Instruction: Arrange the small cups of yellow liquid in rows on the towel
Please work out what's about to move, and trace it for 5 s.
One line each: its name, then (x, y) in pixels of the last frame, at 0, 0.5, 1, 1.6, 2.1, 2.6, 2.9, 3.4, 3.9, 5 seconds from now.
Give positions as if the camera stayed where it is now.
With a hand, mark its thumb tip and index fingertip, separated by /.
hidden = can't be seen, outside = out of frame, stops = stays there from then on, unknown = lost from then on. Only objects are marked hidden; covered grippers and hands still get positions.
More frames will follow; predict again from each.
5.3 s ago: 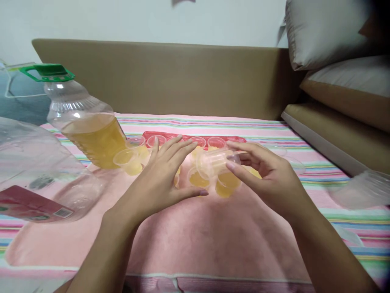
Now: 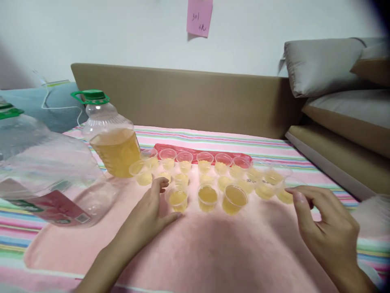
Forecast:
small clear plastic cup: (285, 194) (285, 194) (285, 194) (288, 191) (308, 189) (302, 174) (276, 168) (231, 164) (221, 168) (212, 172)
left hand: (180, 209)/(168, 186) (178, 201)/(173, 182) (178, 198)/(173, 180) (172, 193)/(163, 177) (143, 165)/(143, 179) (161, 172)/(161, 186) (161, 172)/(161, 187) (159, 172)/(158, 189) (158, 172)/(156, 191) (159, 173)/(153, 192)
right hand: (297, 194)/(289, 195) (273, 194)/(271, 187) (292, 191)/(307, 178) (289, 188)/(299, 180) (307, 185)/(320, 175) (311, 171)/(319, 155) (283, 163)/(285, 148) (228, 166)/(233, 147) (219, 172)/(222, 152) (215, 177)/(204, 158)

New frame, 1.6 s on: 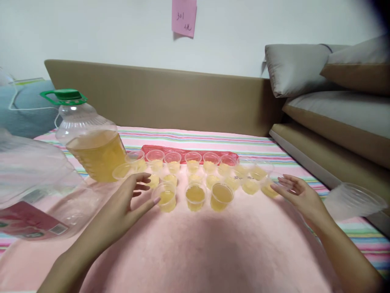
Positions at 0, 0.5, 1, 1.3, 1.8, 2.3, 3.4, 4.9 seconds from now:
small clear plastic cup: (271, 186) (287, 183) (279, 170) (256, 166) (216, 163) (208, 167) (199, 172) (203, 171)
left hand: (157, 195)/(149, 179) (125, 168)/(126, 184) (144, 176)/(145, 189) (144, 175)/(145, 191) (142, 175)/(142, 193) (142, 176)/(140, 195) (143, 176)/(136, 196) (184, 178)/(178, 157)
right hand: (271, 184)/(281, 175) (285, 179)/(297, 169) (286, 167)/(294, 151) (262, 161)/(264, 146) (213, 166)/(218, 147) (206, 171)/(209, 152) (203, 177)/(191, 158) (202, 180)/(199, 159)

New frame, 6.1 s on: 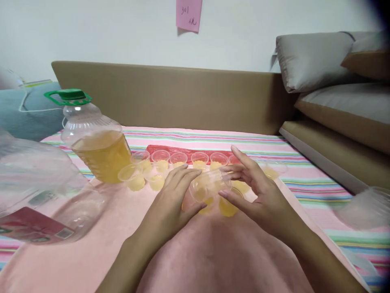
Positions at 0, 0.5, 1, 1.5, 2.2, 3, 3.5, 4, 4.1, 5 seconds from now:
small clear plastic cup: (210, 185) (209, 187) (207, 185) (209, 189) (208, 185) (207, 186) (208, 184) (208, 185) (209, 185) (214, 195)
left hand: (206, 202)/(203, 174) (204, 201)/(202, 175) (202, 197)/(200, 170) (204, 200)/(202, 175) (202, 196)/(200, 170) (203, 198)/(198, 169) (203, 198)/(199, 169) (204, 198)/(200, 170) (205, 199)/(199, 170) (206, 205)/(213, 172)
right hand: (221, 190)/(233, 147) (219, 189)/(216, 168) (218, 186)/(218, 167) (218, 193)/(216, 167) (220, 188)/(232, 147) (218, 190)/(214, 168) (221, 187)/(224, 156) (220, 190)/(217, 166) (219, 190)/(216, 168) (207, 203)/(212, 168)

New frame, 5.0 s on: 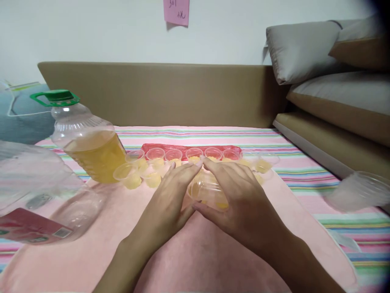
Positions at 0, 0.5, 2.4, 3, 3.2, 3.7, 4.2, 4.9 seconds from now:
small clear plastic cup: (206, 188) (215, 187) (369, 185) (373, 184) hidden hidden hidden hidden
small clear plastic cup: (129, 175) (129, 175) (129, 175) (129, 175) (129, 175) (129, 175) (123, 180) (116, 177)
right hand: (199, 196)/(201, 162) (203, 190)/(207, 153) (364, 177)/outside outside (366, 166)/outside (294, 164)/(294, 163) (280, 166)/(282, 165) (306, 167)/(288, 170)

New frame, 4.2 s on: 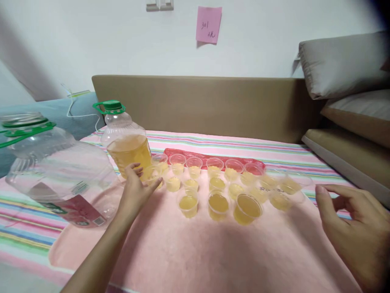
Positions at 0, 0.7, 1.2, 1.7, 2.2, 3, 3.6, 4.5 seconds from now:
small clear plastic cup: (151, 179) (150, 176) (208, 190) (215, 192) (217, 188) (209, 191) (205, 191) (197, 190)
left hand: (163, 177)/(141, 166) (161, 181)/(132, 157) (212, 201)/(187, 156) (225, 206)/(199, 159) (160, 156)/(164, 166) (160, 160)/(162, 167) (164, 164)/(166, 172) (173, 184)/(171, 184)
right hand: (319, 189)/(321, 188) (357, 195)/(332, 195) (201, 222)/(216, 177) (206, 207)/(225, 175) (210, 195)/(221, 171) (200, 198)/(203, 173) (199, 200)/(199, 177) (200, 199)/(189, 178)

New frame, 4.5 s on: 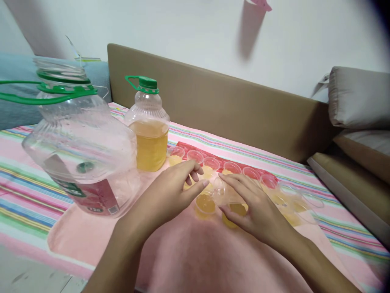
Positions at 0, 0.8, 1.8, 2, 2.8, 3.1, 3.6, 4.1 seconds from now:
left hand: (208, 182)/(202, 182) (206, 217)/(200, 197) (207, 215)/(199, 199) (206, 214)/(200, 198) (206, 215)/(202, 195) (205, 216)/(202, 195) (205, 216)/(200, 184) (201, 172)/(188, 188)
right hand: (224, 202)/(218, 178) (227, 204)/(216, 180) (225, 202)/(216, 179) (224, 202)/(217, 178) (228, 199)/(225, 174) (227, 199)/(224, 174) (224, 202)/(221, 179) (218, 201)/(213, 181)

